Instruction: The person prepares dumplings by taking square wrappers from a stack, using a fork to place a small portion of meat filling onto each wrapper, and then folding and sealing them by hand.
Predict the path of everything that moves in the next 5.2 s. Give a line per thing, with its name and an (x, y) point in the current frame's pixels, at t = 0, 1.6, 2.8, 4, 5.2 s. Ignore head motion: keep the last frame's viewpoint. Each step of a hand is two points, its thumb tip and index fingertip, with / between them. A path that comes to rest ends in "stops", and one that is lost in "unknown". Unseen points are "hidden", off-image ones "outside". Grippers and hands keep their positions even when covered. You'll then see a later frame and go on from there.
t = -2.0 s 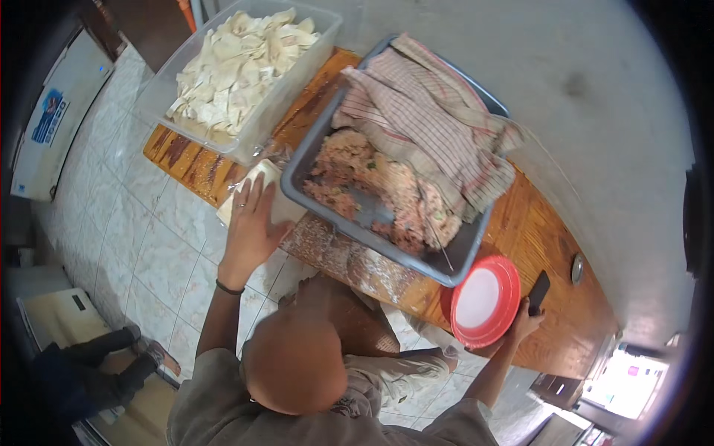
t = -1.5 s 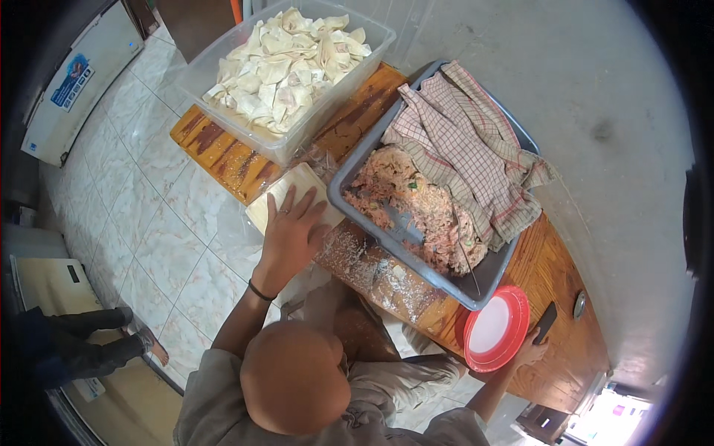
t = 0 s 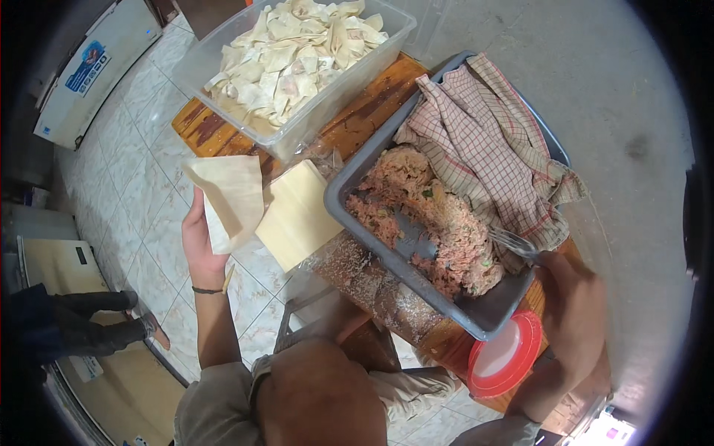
metal fork: (524, 249) (534, 218) (503, 262) (522, 247) (520, 269)
square dumpling wrapper: (229, 201) (108, 270) (294, 321) (209, 342) (211, 322)
left hand: (193, 193)/(216, 171) (86, 279)/(94, 242) (251, 255)/(304, 253) (183, 328)/(203, 312) (195, 315)/(207, 295)
right hand: (545, 272)/(544, 262) (504, 234)/(501, 236) (504, 264)/(508, 266) (525, 257)/(535, 248) (521, 274)/(524, 269)

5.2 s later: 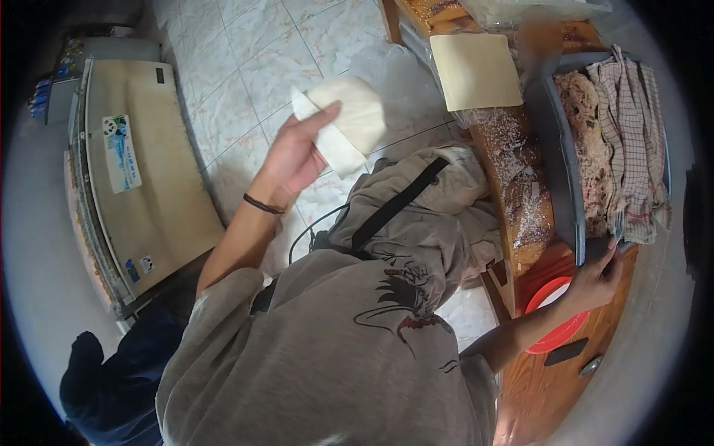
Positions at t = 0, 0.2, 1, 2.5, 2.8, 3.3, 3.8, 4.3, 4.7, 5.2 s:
metal fork: (615, 241) (637, 277) (573, 248) (623, 229) (623, 224) (620, 228) (558, 207) (585, 207) (574, 205) (608, 202)
square dumpling wrapper: (341, 123) (441, 161) (503, 241) (457, 144) (453, 144) (476, 121) (541, 154) (552, 156) (554, 170) (521, 189)
left hand: (334, 104)/(350, 97) (431, 158)/(447, 132) (497, 173)/(543, 208) (438, 95)/(489, 129) (429, 91)/(487, 129) (457, 61)/(511, 98) (529, 106)/(562, 118) (564, 124)/(585, 143) (552, 131)/(581, 160) (531, 133)/(568, 177)
right hand: (615, 244)/(614, 246) (620, 277)/(614, 273) (554, 234)/(567, 232) (612, 208)/(610, 208) (608, 204)/(608, 207) (620, 223)/(624, 221) (556, 224)/(567, 207) (591, 230)/(596, 210) (589, 234)/(594, 219) (610, 192)/(630, 181)

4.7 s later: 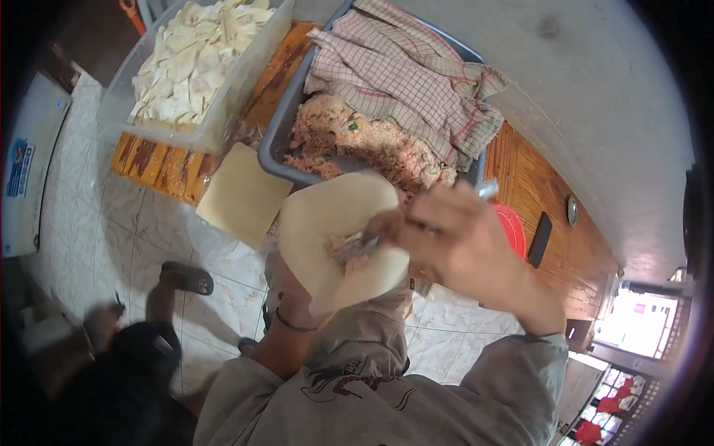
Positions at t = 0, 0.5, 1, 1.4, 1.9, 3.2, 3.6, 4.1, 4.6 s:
metal fork: (386, 232) (418, 177) (441, 136) stops
square dumpling wrapper: (339, 240) (341, 264) (356, 281) (379, 289) (368, 285) (369, 257) (373, 290) (394, 271) (377, 286)
left hand: (303, 224)/(357, 191) (306, 220)/(369, 201) (321, 225)/(397, 231) (332, 235)/(415, 241) (295, 235)/(387, 217) (329, 240)/(333, 223) (379, 278)/(383, 265) (400, 263)/(394, 247) (390, 278)/(391, 249)
right hand: (418, 239)/(409, 226) (410, 169)/(418, 136) (467, 276)/(482, 264) (438, 291)/(457, 226) (407, 254)/(413, 201) (401, 274)/(415, 232) (386, 283)/(387, 263) (459, 277)/(474, 252) (411, 323)/(419, 247)

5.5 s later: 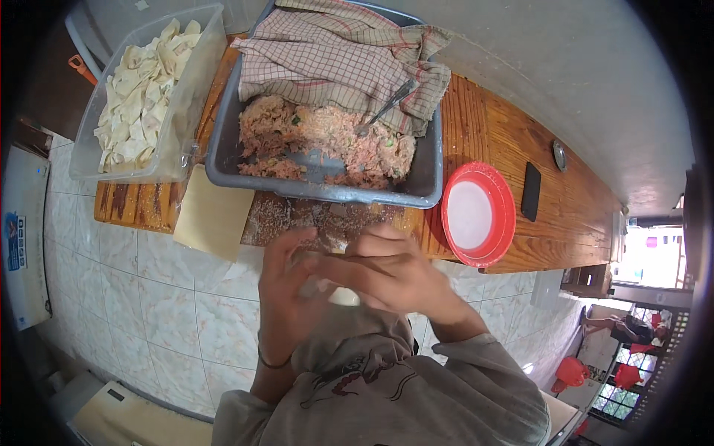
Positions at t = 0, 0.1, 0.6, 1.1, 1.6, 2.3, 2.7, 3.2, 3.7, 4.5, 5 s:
metal fork: (386, 107) (386, 107) (413, 94) (386, 126) (395, 123) (369, 127) (355, 130) (319, 140) (368, 146) (327, 184) (293, 217)
square dumpling wrapper: (339, 285) (323, 296) hidden hidden hidden hidden hidden hidden hidden hidden hidden
square dumpling wrapper: (213, 214) (213, 214) (213, 214) (213, 214) (213, 214) (213, 214) (213, 214) (213, 214) (215, 205) (180, 253) (195, 221)
left hand: (329, 277)/(319, 252) (326, 292)/(317, 266) (211, 241)/(191, 199) (249, 236)/(229, 204) (234, 245)/(225, 227) (230, 226)/(226, 212) (233, 230)/(226, 209) (233, 231)/(228, 210) (214, 227)/(213, 224) (164, 248)/(166, 220) (174, 219)/(209, 170)
right hand: (350, 285)/(322, 262) (334, 291)/(308, 265) (387, 118)/(388, 113) (372, 162)/(374, 157) (393, 138)/(392, 133) (341, 178)/(351, 179) (350, 148)/(355, 138) (317, 170)/(320, 168) (366, 155)/(364, 144) (396, 145)/(382, 135) (320, 253)/(290, 233)

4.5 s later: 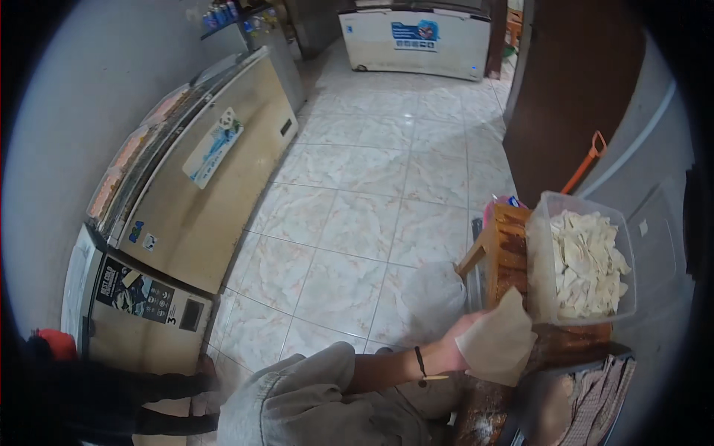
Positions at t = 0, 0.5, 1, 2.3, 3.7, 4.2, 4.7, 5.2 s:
metal fork: (522, 442) (516, 433) outside outside outside outside outside outside
square dumpling wrapper: (498, 339) (535, 378) outside (499, 393) (503, 398) (504, 426) (520, 415) (481, 379)
left hand: (492, 310)/(515, 317) (534, 353)/(544, 358) outside (462, 403)/(500, 366) (504, 358)/(520, 371) (511, 378)/(532, 407) (515, 358)/(546, 394) (481, 361)/(496, 344)
right hand: outside outside/(510, 432) outside outside outside outside outside outside

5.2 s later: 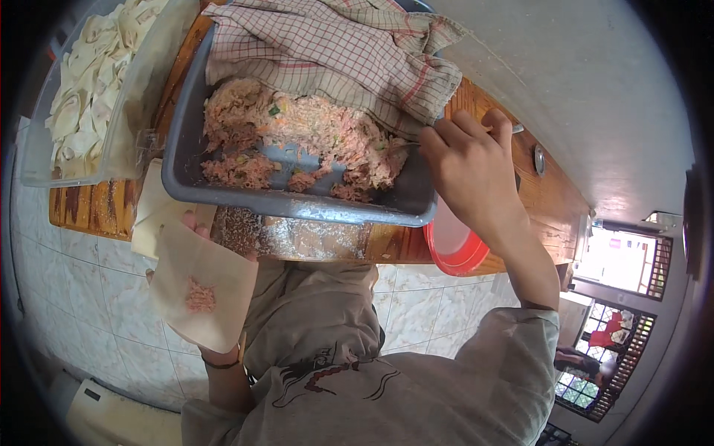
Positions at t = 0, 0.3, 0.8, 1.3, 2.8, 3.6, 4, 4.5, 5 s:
metal fork: (433, 138) (425, 140) (405, 207) (341, 280) (409, 143) stops
square dumpling wrapper: (202, 287) (199, 291) (218, 260) (244, 263) (321, 280) (313, 305) (290, 303) (287, 255) (275, 288)
left hand: (186, 268)/(175, 227) (155, 278)/(175, 228) (145, 248)/(194, 175) (162, 255)/(251, 164) (288, 229)/(359, 207) (236, 257)/(344, 216) (205, 250)/(299, 184) (310, 270)/(276, 201) (226, 295)/(239, 276)
right hand: (433, 149)/(436, 147) (420, 147)/(430, 143) (437, 218)/(430, 200) (383, 294)/(377, 275) (438, 252)/(449, 233) (396, 242)/(408, 168) (326, 350)/(296, 345) (366, 249)/(369, 224) (341, 289)/(335, 258)

